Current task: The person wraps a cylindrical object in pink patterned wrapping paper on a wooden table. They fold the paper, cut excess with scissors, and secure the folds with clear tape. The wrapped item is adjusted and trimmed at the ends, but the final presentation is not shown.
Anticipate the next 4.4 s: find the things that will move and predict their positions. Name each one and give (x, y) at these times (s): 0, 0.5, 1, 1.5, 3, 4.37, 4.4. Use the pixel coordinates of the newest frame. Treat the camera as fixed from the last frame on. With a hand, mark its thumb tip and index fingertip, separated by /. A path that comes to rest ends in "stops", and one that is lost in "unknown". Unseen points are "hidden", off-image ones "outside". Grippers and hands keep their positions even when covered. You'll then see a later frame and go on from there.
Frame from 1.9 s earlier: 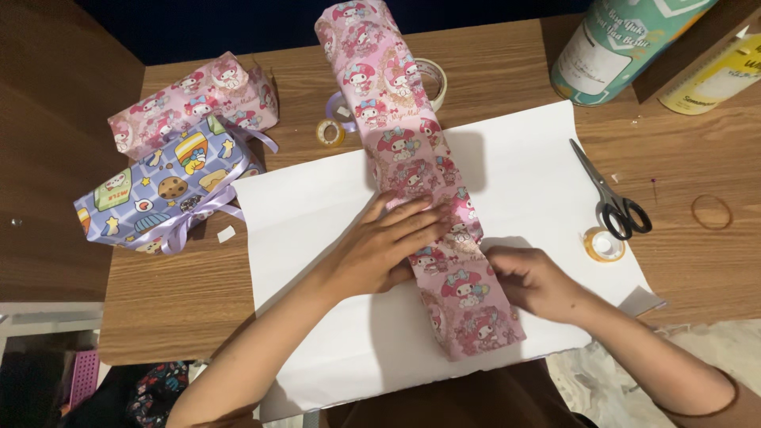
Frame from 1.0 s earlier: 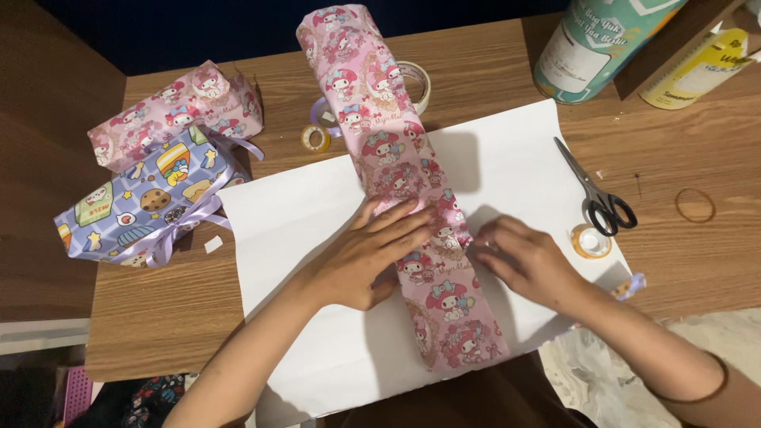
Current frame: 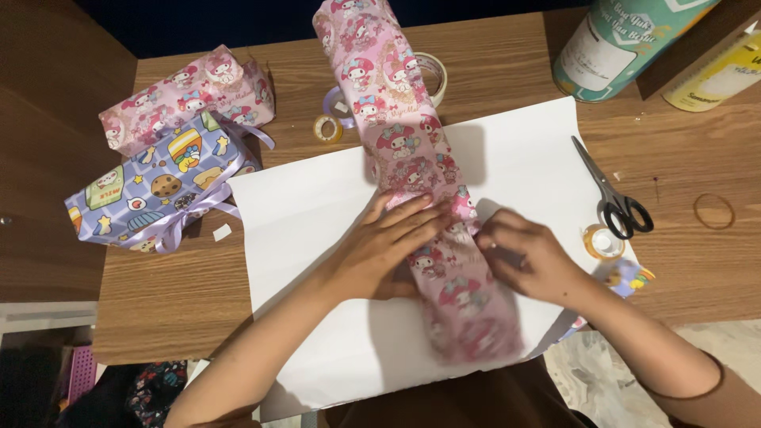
left hand: (422, 306)/(446, 216) (424, 289)/(446, 214) (421, 295)/(456, 229) (430, 299)/(458, 235) (407, 291)/(440, 272) (418, 274)/(436, 257) (418, 274)/(435, 259)
right hand: (494, 264)/(483, 243) (450, 321)/(432, 299) (523, 317)/(521, 292) (504, 354)/(496, 336) (503, 268)/(456, 246) (483, 268)/(450, 242) (481, 265)/(449, 241)

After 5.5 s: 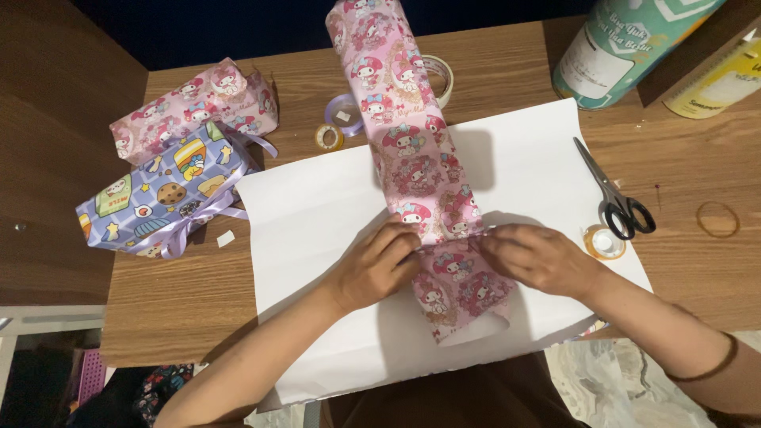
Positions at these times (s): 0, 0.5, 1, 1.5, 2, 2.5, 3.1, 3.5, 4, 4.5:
long package in pink patterned wrapping paper: (416, 169) (417, 170) (417, 172) (418, 170) (419, 166) (419, 165) (424, 178) (430, 178) stops
black-handled scissors: (612, 195) (612, 195) (612, 195) (612, 195) (612, 195) (612, 195) (612, 195) (612, 195) (620, 201) (620, 213)
left hand: (412, 269)/(410, 261) (414, 267)/(414, 261) (422, 267)/(431, 250) (416, 260)/(417, 260) (411, 263)/(408, 262) (405, 271)/(409, 247) (403, 261)/(424, 238) (399, 260)/(423, 237) (428, 343)/(466, 303) (437, 345)/(450, 325)
right hand: (494, 255)/(483, 245) (493, 250)/(490, 243) (486, 265)/(460, 261) (490, 252)/(481, 238) (492, 243)/(480, 229) (508, 251)/(501, 237) (505, 253)/(495, 247) (503, 270)/(497, 268) (640, 214)/(649, 189) (627, 238)/(631, 206)

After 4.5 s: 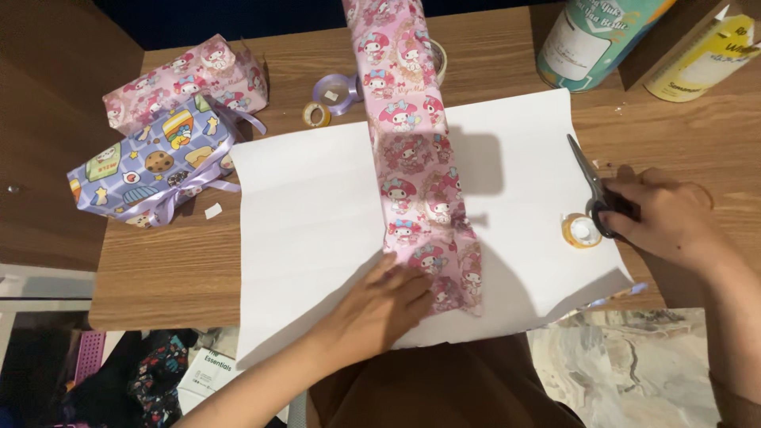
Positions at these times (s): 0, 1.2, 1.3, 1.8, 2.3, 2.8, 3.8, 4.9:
long package in pink patterned wrapping paper: (413, 155) (400, 164) (403, 163) (406, 164) (411, 162) (415, 163) (420, 164) (423, 158)
black-handled scissors: (597, 190) (506, 238) (536, 252) stops
left hand: (414, 317)/(427, 298) (385, 316)/(377, 316) (393, 316)/(386, 315) (442, 338)/(435, 283) (382, 277)/(346, 217) (412, 276)/(415, 213) (438, 252)/(438, 186) (444, 252)/(453, 193)
right hand: (606, 217)/(611, 186) (519, 258)/(506, 238) (457, 297)/(451, 272) (460, 344)/(447, 321) (468, 279)/(460, 247) (471, 247)/(464, 238) (462, 336)/(465, 318) (488, 312)/(486, 296)

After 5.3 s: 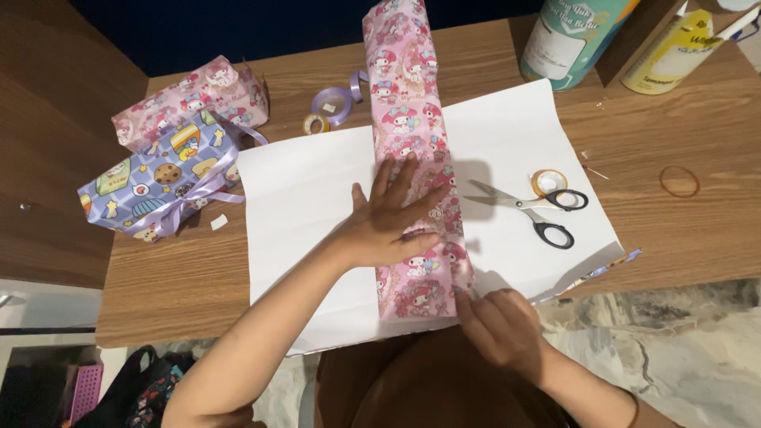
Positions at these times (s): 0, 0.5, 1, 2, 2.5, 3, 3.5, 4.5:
black-handled scissors: (522, 204) (522, 204) (521, 202) (531, 227) (538, 248) (519, 238) (502, 240) (469, 240)
left hand: (439, 246)/(442, 191) (430, 269)/(435, 197) (378, 336)/(434, 288) (431, 318)/(447, 287) (448, 307)/(451, 271) (454, 322)/(462, 289) stops
right hand: (472, 311)/(461, 294) (532, 241)/(541, 236) (550, 237)/(545, 202) (581, 277)/(551, 234) (601, 273)/(558, 248) (563, 254)/(530, 240) (556, 259)/(518, 240) (544, 256)/(499, 243)

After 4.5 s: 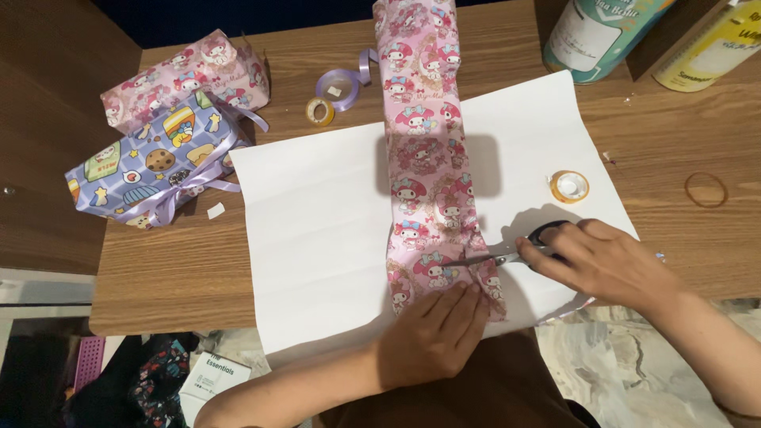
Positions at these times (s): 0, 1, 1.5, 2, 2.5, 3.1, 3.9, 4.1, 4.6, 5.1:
black-handled scissors: (503, 258) (481, 260) (463, 265) (451, 267) (447, 269) (449, 278) (526, 188) (520, 187) stops
small piece of pink patterned paper: hidden hidden hidden hidden (432, 289) (438, 300) (294, 224) stops
left hand: (470, 331)/(478, 301) (479, 332)/(483, 303) (480, 335)/(484, 307) (478, 337)/(484, 308) (480, 340)/(487, 308) (485, 351)/(494, 322) (380, 258)/(395, 209) (395, 244)/(423, 198) (396, 251)/(422, 199) (395, 252)/(422, 201)
right hand: (564, 260)/(517, 244) (533, 265)/(497, 245) (514, 266)/(479, 244) (502, 269)/(458, 243) (486, 275)/(455, 249) (496, 280)/(457, 255) (547, 215)/(547, 190) (525, 226)/(517, 198) (492, 285)/(488, 225) (485, 271)/(484, 267)

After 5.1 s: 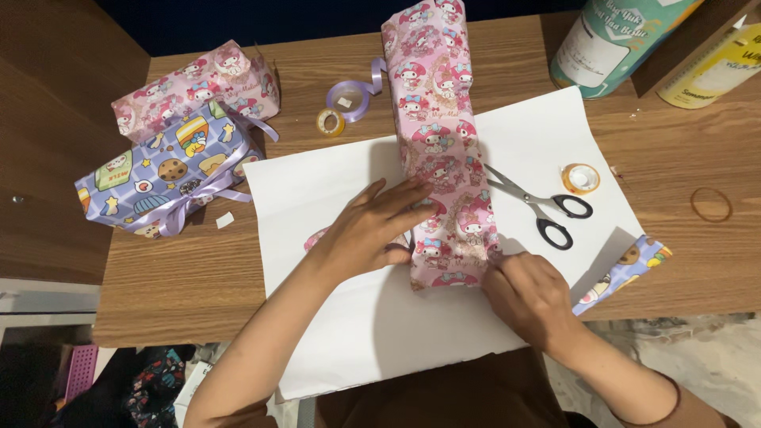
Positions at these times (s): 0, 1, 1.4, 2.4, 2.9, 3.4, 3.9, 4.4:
left hand: (403, 262)/(431, 211) (407, 265)/(433, 211) (407, 260)/(433, 212) (414, 248)/(457, 220) (422, 238)/(451, 215) (421, 246)/(450, 220) (431, 263)/(436, 245) (430, 265)/(433, 256)
right hand: (494, 281)/(493, 278) (483, 290)/(483, 281) (514, 246)/(514, 221) (478, 248)/(463, 209) (474, 232)/(456, 207) (475, 239)/(465, 223) (479, 250)/(446, 236) (470, 263)/(442, 249)

